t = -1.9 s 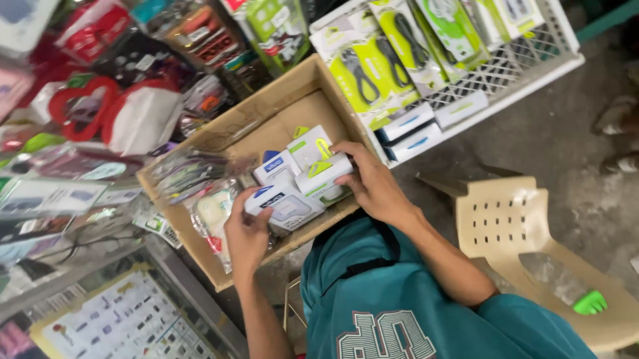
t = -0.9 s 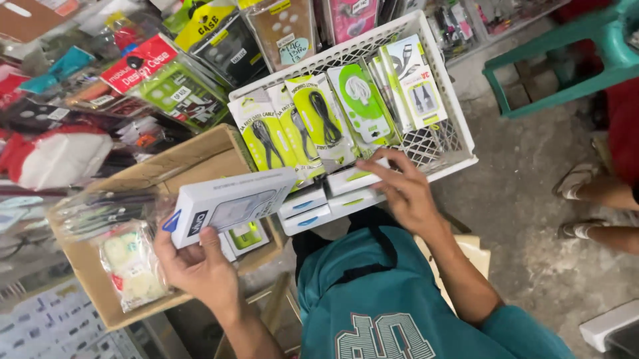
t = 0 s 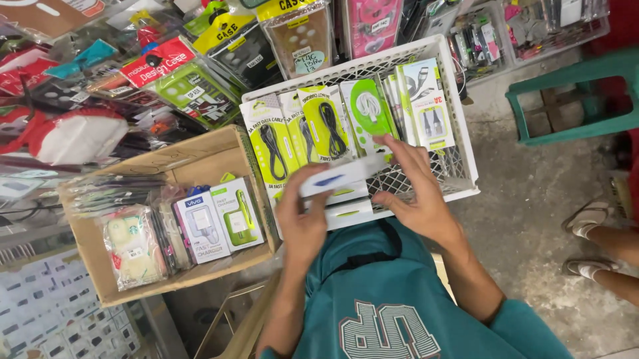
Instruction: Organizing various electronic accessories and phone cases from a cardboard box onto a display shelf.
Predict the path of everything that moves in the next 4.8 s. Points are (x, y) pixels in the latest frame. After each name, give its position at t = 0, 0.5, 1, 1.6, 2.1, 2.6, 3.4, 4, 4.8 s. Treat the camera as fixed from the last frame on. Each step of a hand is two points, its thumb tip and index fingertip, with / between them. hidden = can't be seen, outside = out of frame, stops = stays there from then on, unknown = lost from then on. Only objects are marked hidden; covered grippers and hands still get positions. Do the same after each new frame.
white and blue Vivo charger box: (341, 179) (397, 187) (393, 194) (387, 202) stops
white and blue Vivo charger box: (202, 228) (202, 228) (202, 228) (202, 228) (206, 225) (187, 247) (347, 217) (383, 193) (382, 186)
white and blue Vivo charger box: hidden hidden hidden hidden hidden (200, 213) (200, 213) (200, 213) (191, 224)
left hand: (326, 187)/(320, 166) (352, 209)/(355, 182) (349, 203)/(351, 175) (213, 209)/(214, 192) (188, 207)/(172, 188) (176, 261)/(166, 241) (309, 239)/(296, 194) (336, 225)/(333, 200) (197, 203)/(192, 187)
right hand: (371, 195)/(384, 137) (411, 189)/(411, 167) (419, 205)/(409, 184) (272, 208)/(255, 180) (211, 245)/(202, 220) (185, 261)/(178, 234) (372, 235)/(349, 218) (390, 196)/(384, 185) (255, 256)/(245, 239)

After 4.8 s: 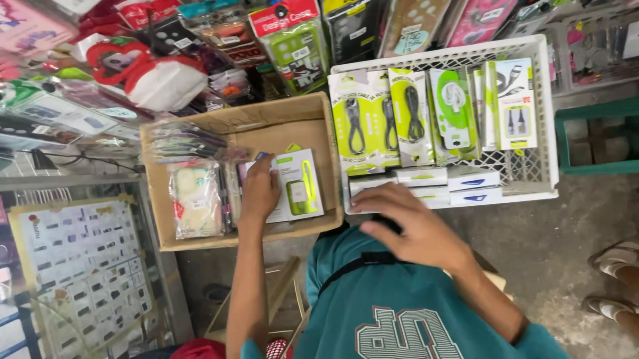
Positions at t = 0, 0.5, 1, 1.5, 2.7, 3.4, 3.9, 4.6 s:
white and blue Vivo charger box: (260, 191) (269, 190) (255, 205) (262, 222) (522, 182) (558, 205) (555, 224) (528, 221)
white and blue Vivo charger box: hidden hidden (253, 169) (272, 190) (325, 154) (519, 167) (554, 194) (530, 205)
left hand: (273, 171)/(272, 155) (261, 164)/(267, 151) (259, 215)/(263, 199) (279, 172)/(275, 139) (310, 172)/(294, 148) (507, 176)/(519, 145) (552, 207)/(586, 179) (534, 214)/(540, 186)
right hand: (367, 223)/(360, 205) (290, 232)/(283, 222) (263, 227)/(261, 190) (283, 226)/(272, 206) (575, 213)/(579, 192) (591, 208)/(592, 196) (586, 225)/(588, 211) (560, 216)/(560, 206)

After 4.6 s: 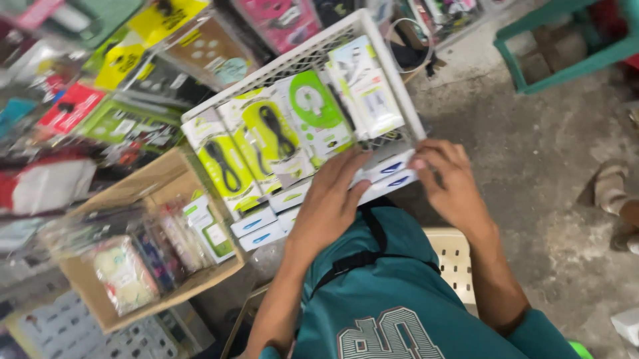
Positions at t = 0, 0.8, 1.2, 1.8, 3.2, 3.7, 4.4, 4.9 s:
white and green charger box: (210, 228) (191, 221) (85, 259) (365, 156) (389, 128) (379, 120) (386, 117) (370, 124)
white and green charger box: hidden hidden (144, 225) (208, 216) (297, 141) (328, 141) (322, 142) (323, 141)
left hand: (368, 185)/(365, 154) (187, 207)/(168, 191) (108, 260)/(74, 242) (195, 195)/(187, 175) (282, 159)/(270, 124) (324, 160)/(323, 122) (323, 162)/(318, 126) (323, 159)/(315, 124)
right hand: (413, 170)/(409, 159) (314, 181)/(311, 172) (224, 252)/(220, 199) (384, 174)/(416, 157) (409, 139)/(415, 109) (397, 139)/(389, 115) (421, 137)/(395, 111) (408, 147)/(381, 123)

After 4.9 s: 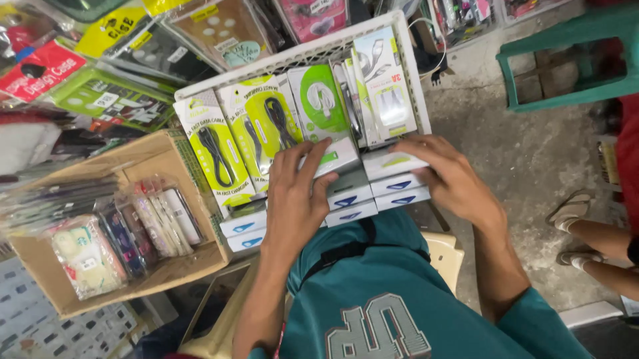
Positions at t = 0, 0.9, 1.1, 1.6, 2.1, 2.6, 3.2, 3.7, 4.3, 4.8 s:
white and green charger box: (332, 157) (413, 136) (425, 145) (378, 163) (356, 180) (364, 180) (360, 173) (340, 181) (336, 176) (334, 174)
left hand: (329, 176)/(328, 139) (325, 174)/(339, 127) (331, 178)/(358, 127) (340, 146)/(353, 126) (345, 143)/(354, 129) (328, 165)/(359, 128) (313, 181)/(356, 130) (312, 156)/(345, 127) (324, 160)/(349, 122) (329, 155)/(347, 117)
right hand: (419, 173)/(396, 146) (476, 149)/(497, 113) (475, 154)/(502, 124) (425, 157)/(439, 129) (392, 175)/(385, 152) (386, 186)/(360, 165) (380, 180)/(364, 153) (356, 191)/(338, 161) (366, 185)/(334, 155) (368, 203)/(332, 177)

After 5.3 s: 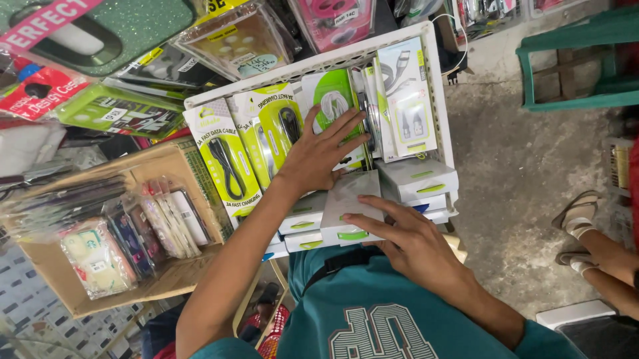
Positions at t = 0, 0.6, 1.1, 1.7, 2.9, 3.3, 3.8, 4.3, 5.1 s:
white and green charger box: (352, 207) (424, 176) (412, 137) outside outside stops
bundle of plastic-wrapped phone cases: (170, 221) (170, 221) (170, 221) (170, 221) (188, 198) (179, 202) (143, 219) (159, 255) (168, 296)
left hand: (340, 176)/(366, 136) (333, 107)/(332, 83) (400, 132)/(370, 83) (215, 207)/(210, 184) (192, 210)/(216, 202) (182, 210)/(198, 210) (139, 242)/(122, 200) (117, 246)/(149, 216) (151, 294)/(202, 252)
right hand: (373, 243)/(346, 216) (427, 179)/(429, 155) (433, 185)/(438, 146) (384, 221)/(380, 206) (185, 306)/(178, 285) (188, 305)/(181, 282) (177, 305)/(188, 267) (169, 316)/(218, 261) (124, 328)/(150, 262)

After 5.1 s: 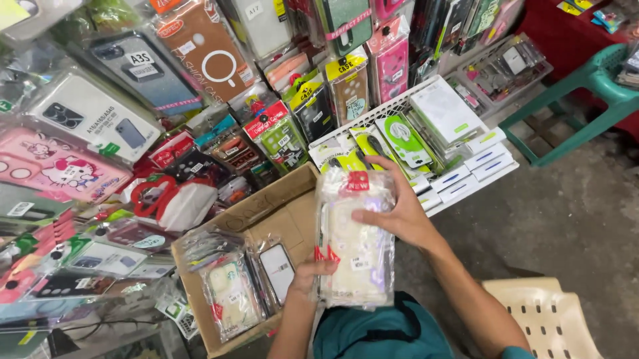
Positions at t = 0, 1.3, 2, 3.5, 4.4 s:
bundle of plastic-wrapped phone cases: (354, 237) (306, 216) (305, 216) (311, 235) (312, 231)
left hand: (332, 266)/(350, 238) (286, 238)/(300, 224) (302, 226)/(300, 212) (316, 255)/(310, 238) (318, 259)/(314, 245)
right hand: (352, 225)/(362, 166) (330, 234)/(352, 205) (320, 232)/(332, 204) (312, 258)/(314, 225) (325, 256)/(323, 227)

